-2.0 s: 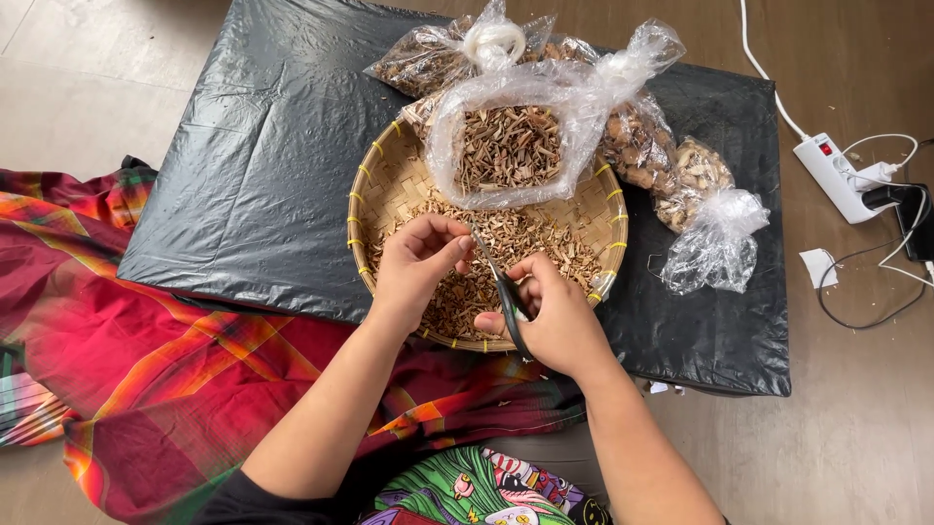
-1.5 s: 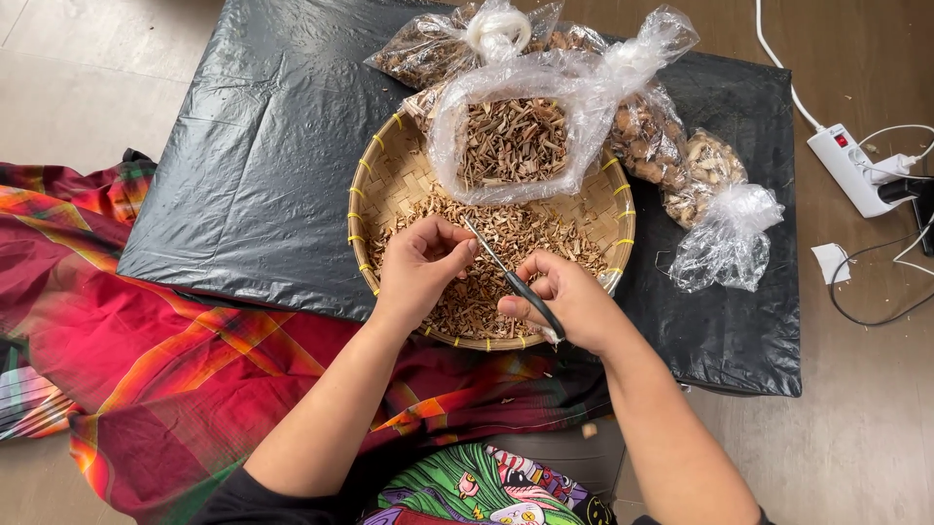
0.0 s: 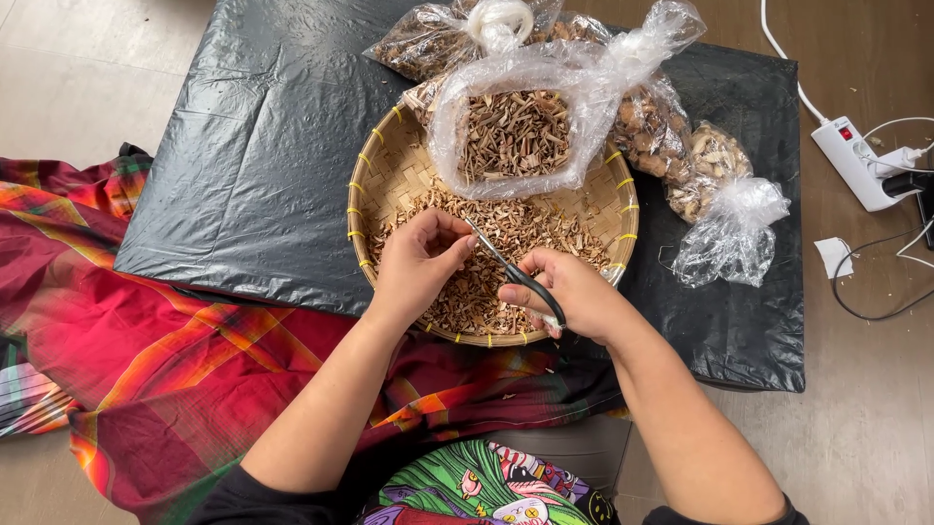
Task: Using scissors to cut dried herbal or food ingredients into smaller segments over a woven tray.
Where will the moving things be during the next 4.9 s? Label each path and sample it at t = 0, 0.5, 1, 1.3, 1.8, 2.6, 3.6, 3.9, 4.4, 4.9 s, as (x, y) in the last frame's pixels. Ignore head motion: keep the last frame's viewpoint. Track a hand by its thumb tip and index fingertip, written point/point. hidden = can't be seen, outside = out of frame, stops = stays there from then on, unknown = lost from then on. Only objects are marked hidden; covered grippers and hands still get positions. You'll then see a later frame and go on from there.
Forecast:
black-handled scissors: (517, 273) (517, 270) (517, 279) (517, 279) (518, 280) (561, 242) (584, 245) stops
left hand: (472, 244)/(466, 234) (464, 238)/(464, 229) (465, 240)/(463, 234) (462, 241)/(462, 235) (464, 244)/(463, 238) (480, 252)/(471, 241) (558, 336)/(545, 342) (568, 333)/(555, 325) (500, 238)/(475, 235) (513, 156)/(521, 153)
right hand: (501, 293)/(517, 287) (503, 291)/(516, 284) (503, 299)/(514, 289) (504, 298)/(516, 291) (504, 298)/(516, 293) (538, 255)/(570, 227) (560, 248)/(595, 231) stops

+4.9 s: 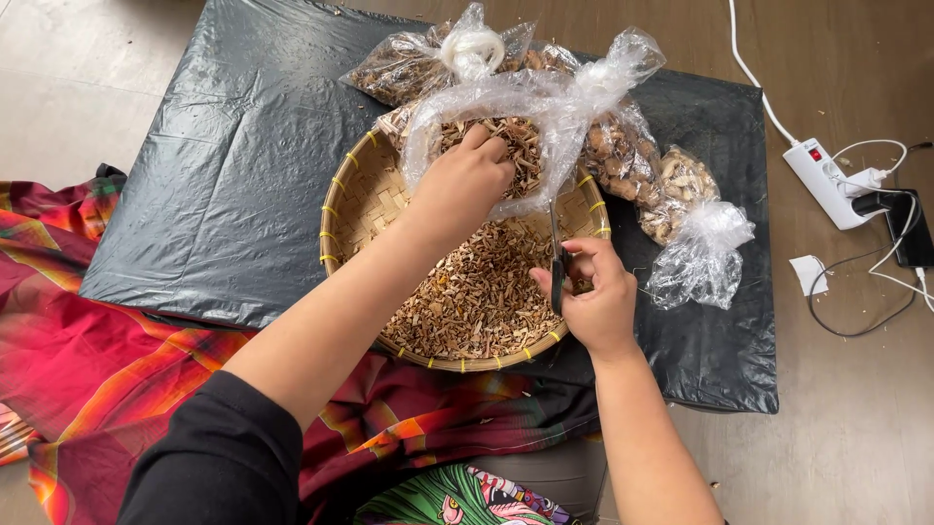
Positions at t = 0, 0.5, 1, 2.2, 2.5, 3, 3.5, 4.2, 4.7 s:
black-handled scissors: (556, 260) (554, 260) (528, 267) (472, 300) (471, 298) (473, 298) stops
pinch of dried herb sticks: hidden (482, 176) (452, 254) (438, 251) (438, 253) (441, 255) (440, 253) (433, 246) (439, 256)
left hand: (491, 179)/(498, 176) (492, 192)/(491, 178) (456, 263)/(445, 246) (438, 254)/(431, 248) (436, 257)/(429, 251) (435, 260)/(430, 253) (434, 260)/(432, 250) (426, 253)/(422, 241) (433, 260)/(431, 251)
right hand: (532, 269)/(566, 250) (532, 268)/(562, 251) (507, 285)/(539, 259) (454, 330)/(475, 297) (454, 329)/(476, 296) (454, 326)/(475, 299) (462, 320)/(482, 304) (460, 329)/(483, 300) (459, 331)/(481, 306)

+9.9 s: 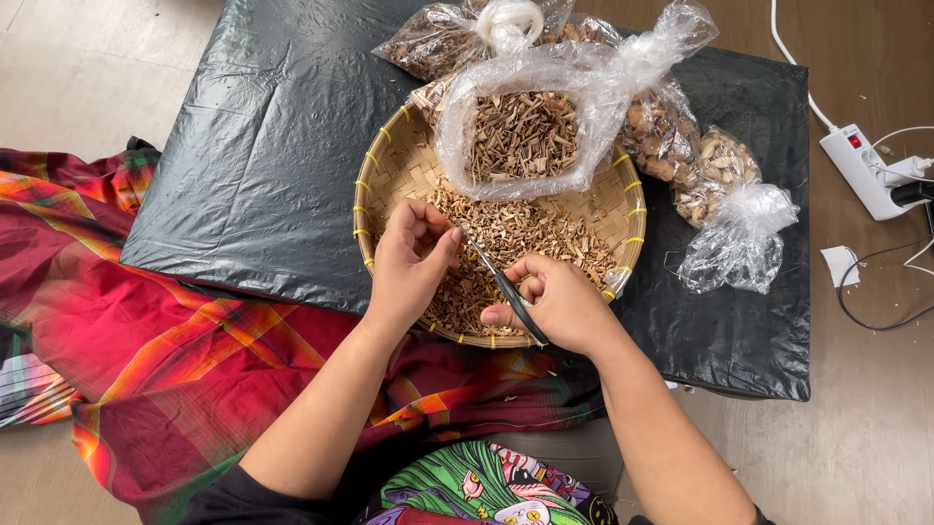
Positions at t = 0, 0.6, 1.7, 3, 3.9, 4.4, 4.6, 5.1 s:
black-handled scissors: (505, 287) (504, 287) (502, 286) (590, 235) stops
left hand: (455, 232)/(444, 224) (455, 237)/(439, 230) (453, 243)/(448, 238) (478, 263)/(489, 252) (516, 187)/(532, 168) (541, 138)/(552, 132) (534, 141)/(552, 127) (517, 153)/(541, 135)
right hand: (486, 318)/(509, 290) (486, 318)/(506, 295) (486, 316)/(503, 301) (564, 252)/(600, 227) (568, 245)/(605, 227) stops

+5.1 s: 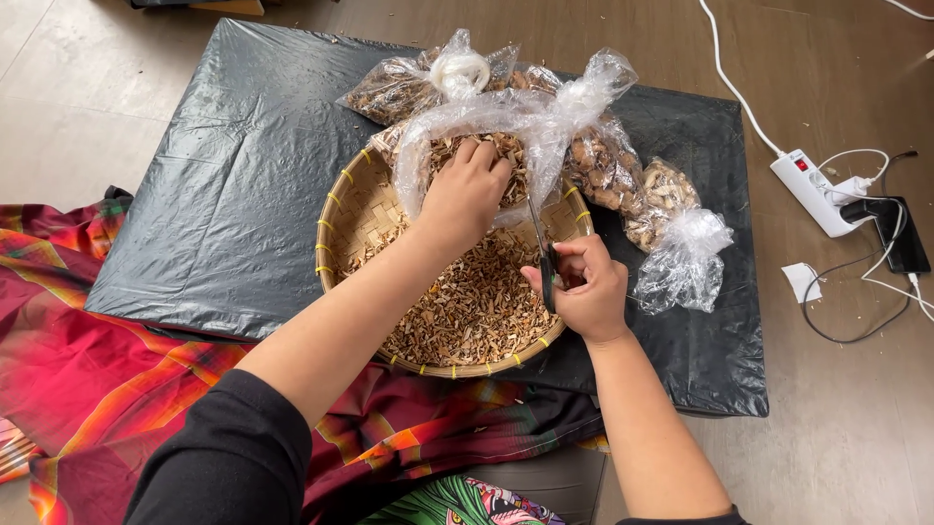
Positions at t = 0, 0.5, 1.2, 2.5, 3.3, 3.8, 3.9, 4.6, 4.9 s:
black-handled scissors: (546, 257) (546, 260) (544, 259) (542, 263) (532, 268) (522, 270) (504, 270) (494, 260) (497, 261)
pinch of dried herb sticks: hidden hidden hidden (473, 196) (452, 237) (447, 236) (450, 241) (470, 277) (471, 268)
left hand: (477, 186)/(498, 169) (490, 193)/(492, 182) (481, 174)/(484, 175) (465, 198)/(468, 190) (449, 242)/(451, 235) (440, 240)/(444, 233) (446, 242)/(448, 237) (465, 272)/(461, 262) (464, 270)/(458, 260)
right hand: (530, 265)/(559, 250) (529, 267)/(559, 252) (528, 268)/(556, 253) (524, 271)/(552, 253) (517, 289)/(543, 253) (495, 288)/(530, 254) (485, 289)/(517, 254) (475, 278)/(503, 244) (480, 281)/(504, 244)

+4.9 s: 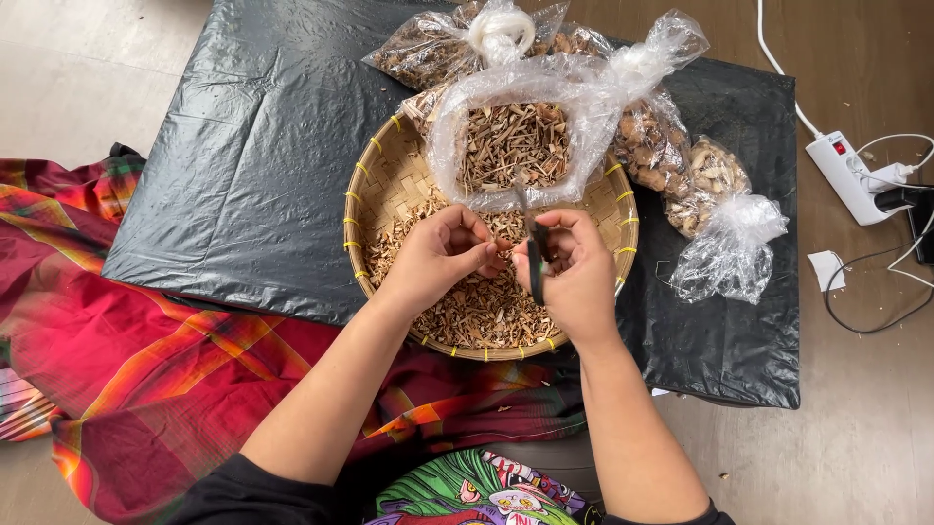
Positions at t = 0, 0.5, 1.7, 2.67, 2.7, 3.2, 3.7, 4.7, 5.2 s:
black-handled scissors: (531, 242) (533, 244) (527, 278) (524, 292) (524, 292) (522, 291) (523, 290) (528, 275) (522, 283)
pinch of dried herb sticks: (504, 248) (502, 255) (475, 226) (460, 237) (460, 237) (467, 245) (468, 243) (480, 241) (478, 255)
left hand: (495, 250)/(489, 239) (500, 261)/(489, 240) (476, 236)/(452, 221) (456, 244)/(431, 234) (456, 243)/(431, 234) (461, 247)/(436, 239) (460, 247)/(437, 240) (474, 250)/(474, 234) (476, 260)/(468, 252)
right hand: (513, 262)/(539, 225) (511, 264)/(539, 226) (508, 304)/(529, 275) (507, 325)/(528, 288) (506, 327)/(528, 289) (507, 323)/(526, 292) (510, 319)/(526, 298) (508, 313)/(541, 269) (508, 317)/(530, 281)

